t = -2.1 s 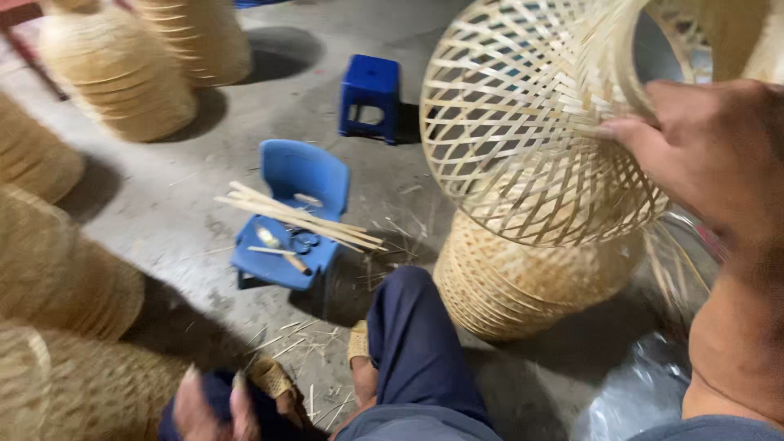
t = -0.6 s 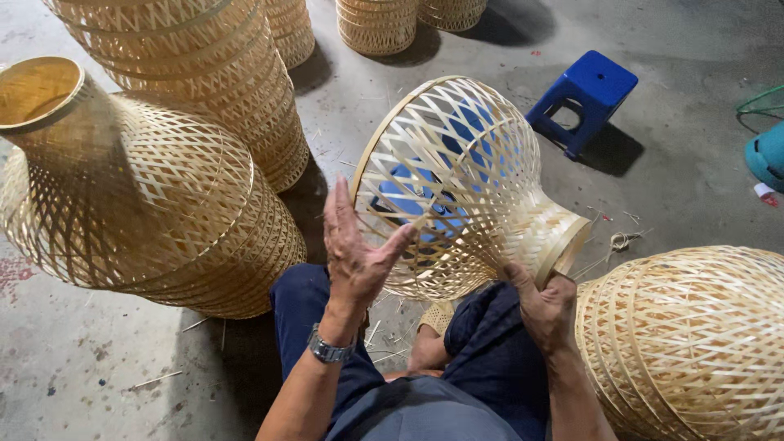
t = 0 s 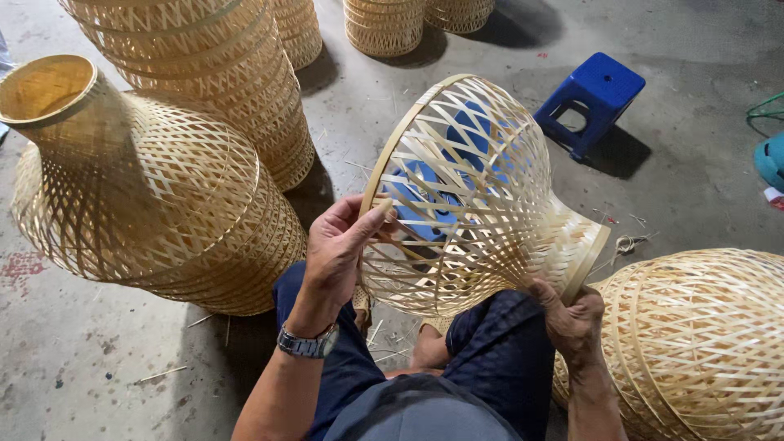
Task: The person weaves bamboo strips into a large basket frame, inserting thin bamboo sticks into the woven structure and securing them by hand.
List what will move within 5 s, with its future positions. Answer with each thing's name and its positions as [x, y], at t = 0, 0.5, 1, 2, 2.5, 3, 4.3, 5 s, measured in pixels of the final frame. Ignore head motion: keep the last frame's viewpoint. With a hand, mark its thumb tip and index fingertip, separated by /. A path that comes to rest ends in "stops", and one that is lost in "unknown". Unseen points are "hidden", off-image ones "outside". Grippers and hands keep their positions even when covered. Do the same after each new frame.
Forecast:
woven bamboo lampshade basket: [472, 198] [479, 201] [463, 199] [451, 191] [417, 169] [425, 175] [442, 179] [451, 183]
left hand: [377, 212]/[384, 201] [366, 226]/[386, 217] [375, 215]/[390, 209] [391, 238]/[402, 233] [334, 227]/[349, 225] [317, 234]/[337, 231] [345, 246]/[353, 232] [354, 224]/[353, 201]
right hand: [535, 286]/[535, 278] [549, 290]/[544, 284] [560, 270]/[565, 262] [426, 248]/[425, 248] [571, 223]/[602, 208] [522, 215]/[516, 202] [533, 229]/[525, 215] [534, 248]/[529, 237]

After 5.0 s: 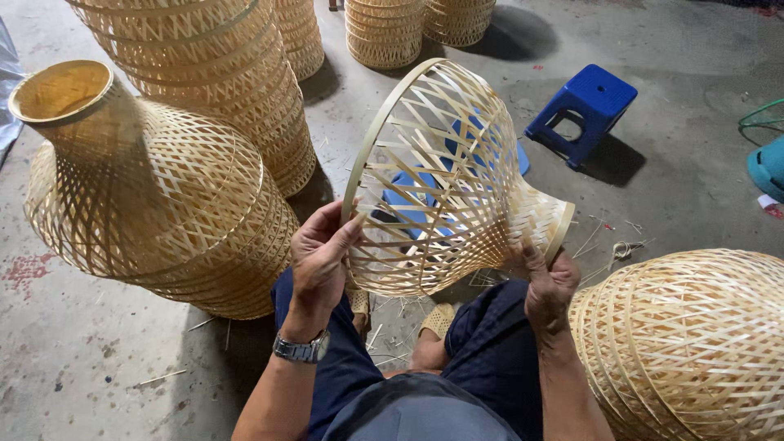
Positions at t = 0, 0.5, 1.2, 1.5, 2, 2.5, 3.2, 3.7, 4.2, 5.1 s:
woven bamboo lampshade basket: [447, 184] [451, 189] [445, 200] [446, 198] [461, 183] [449, 187] [441, 194] [449, 201] [458, 213] [452, 223]
left hand: [354, 222]/[353, 200] [358, 216]/[365, 201] [342, 232]/[355, 215] [341, 237]/[354, 220] [353, 229]/[359, 195] [348, 218]/[363, 212] [344, 221]/[355, 210] [403, 234]/[347, 175] [399, 261]/[417, 236] [401, 262]/[409, 244]
right hand: [528, 247]/[524, 236] [530, 264]/[530, 249] [521, 272]/[520, 257] [522, 271]/[520, 259] [535, 256]/[535, 245] [524, 267]/[526, 259] [516, 268]/[513, 262] [512, 266]/[506, 259] [524, 256]/[519, 252] [514, 251]/[511, 243]

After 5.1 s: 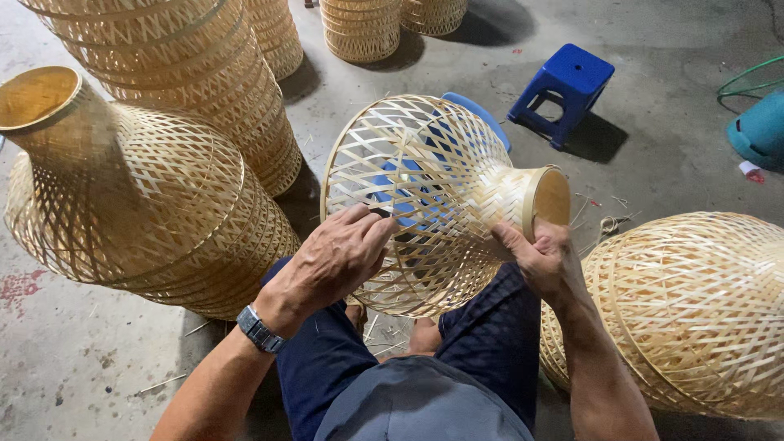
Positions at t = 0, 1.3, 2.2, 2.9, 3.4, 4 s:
woven bamboo lampshade basket: [435, 205] [435, 171] [436, 191] [428, 211] [436, 213] [432, 218]
left hand: [386, 246]/[392, 227] [331, 225]/[340, 214] [343, 195]/[327, 162] [343, 204]/[341, 192] [349, 210]/[346, 196] [354, 224]/[350, 209]
right hand: [498, 228]/[495, 221] [511, 222]/[503, 225] [512, 245]/[506, 244] [509, 262]/[503, 257] [514, 264]/[511, 257] [511, 273]/[509, 278]

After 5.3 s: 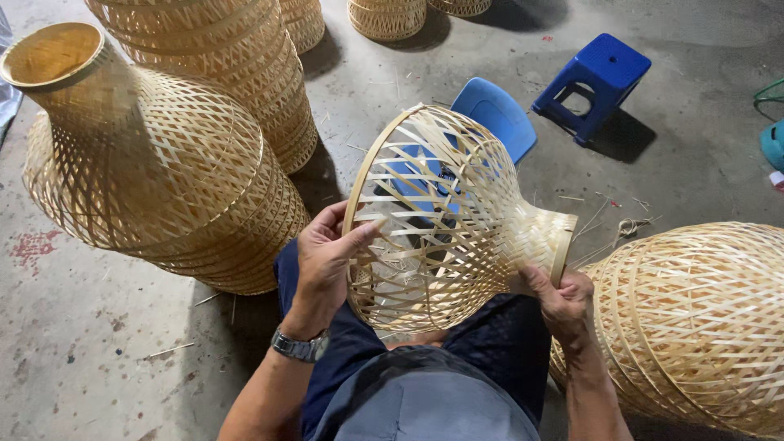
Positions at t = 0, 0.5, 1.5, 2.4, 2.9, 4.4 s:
left hand: [372, 226]/[366, 204] [370, 227]/[363, 213] [370, 234]/[357, 199] [364, 227]/[360, 217] [367, 236]/[367, 208] [401, 252]/[394, 222]
right hand: [527, 272]/[522, 271] [528, 273]/[523, 266] [529, 258]/[522, 254] [524, 265]/[516, 262] stops

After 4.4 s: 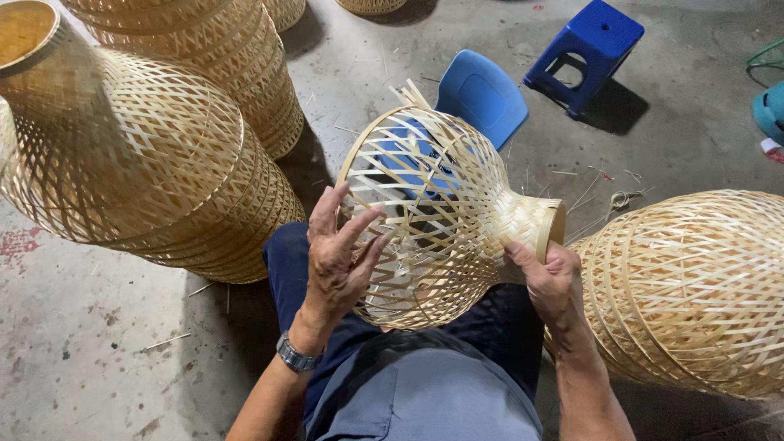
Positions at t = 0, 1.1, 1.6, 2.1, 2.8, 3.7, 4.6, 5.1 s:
woven bamboo lampshade basket: [441, 218] [442, 217] [441, 212] [443, 203] [436, 206] [443, 190] [449, 198] [388, 114]
left hand: [388, 239]/[379, 209] [396, 258]/[389, 241] [402, 258]/[396, 242] [401, 237]/[384, 218] [396, 232]/[396, 217] [347, 225]/[355, 209] [351, 221]/[362, 200] [291, 166]/[293, 139]
right hand: [513, 246]/[504, 244] [511, 248]/[505, 246] [507, 252]/[501, 248] [504, 251]/[497, 250] [498, 252]/[493, 251] [519, 238]/[515, 237] [525, 232]/[521, 226] [532, 159]/[518, 165]

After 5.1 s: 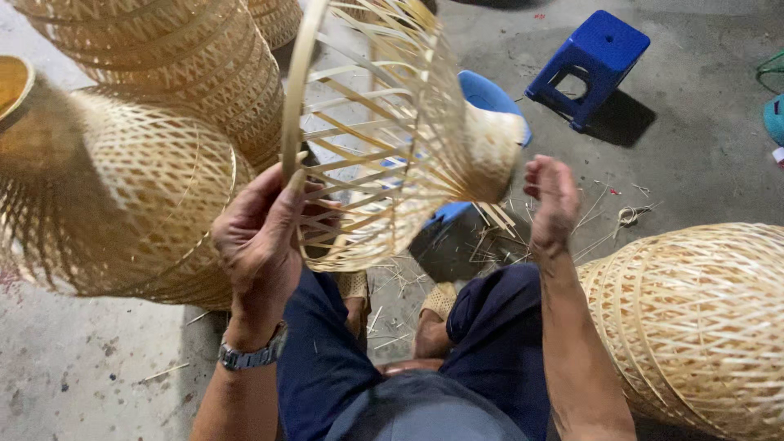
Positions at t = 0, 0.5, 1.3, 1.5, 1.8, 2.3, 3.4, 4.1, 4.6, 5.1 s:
woven bamboo lampshade basket: [392, 135] [331, 185] [320, 186] [351, 192] [395, 209] [416, 201] [403, 173] [406, 174] [417, 178] [418, 181]
knife with wooden handle: hidden [438, 240] [429, 356] [497, 358] [537, 324] [459, 270] [504, 281] [499, 279] [506, 277] hidden
left hand: [293, 188]/[296, 160] [262, 281]/[260, 253] [249, 281]/[244, 253] [274, 259]/[279, 233] [305, 239]/[320, 215] [334, 227]/[352, 207] [322, 217]/[339, 194] [335, 215]/[346, 191] [339, 213]/[353, 190] [342, 215]/[354, 192]
right hand: [538, 173]/[524, 178] [428, 249]/[441, 238] [454, 377]/[455, 384] [505, 383]/[489, 385] [512, 361]/[497, 343] [459, 283]/[443, 254] [385, 263]/[368, 194] [388, 255]/[360, 205] [389, 257]/[361, 207] [414, 231]/[392, 189]

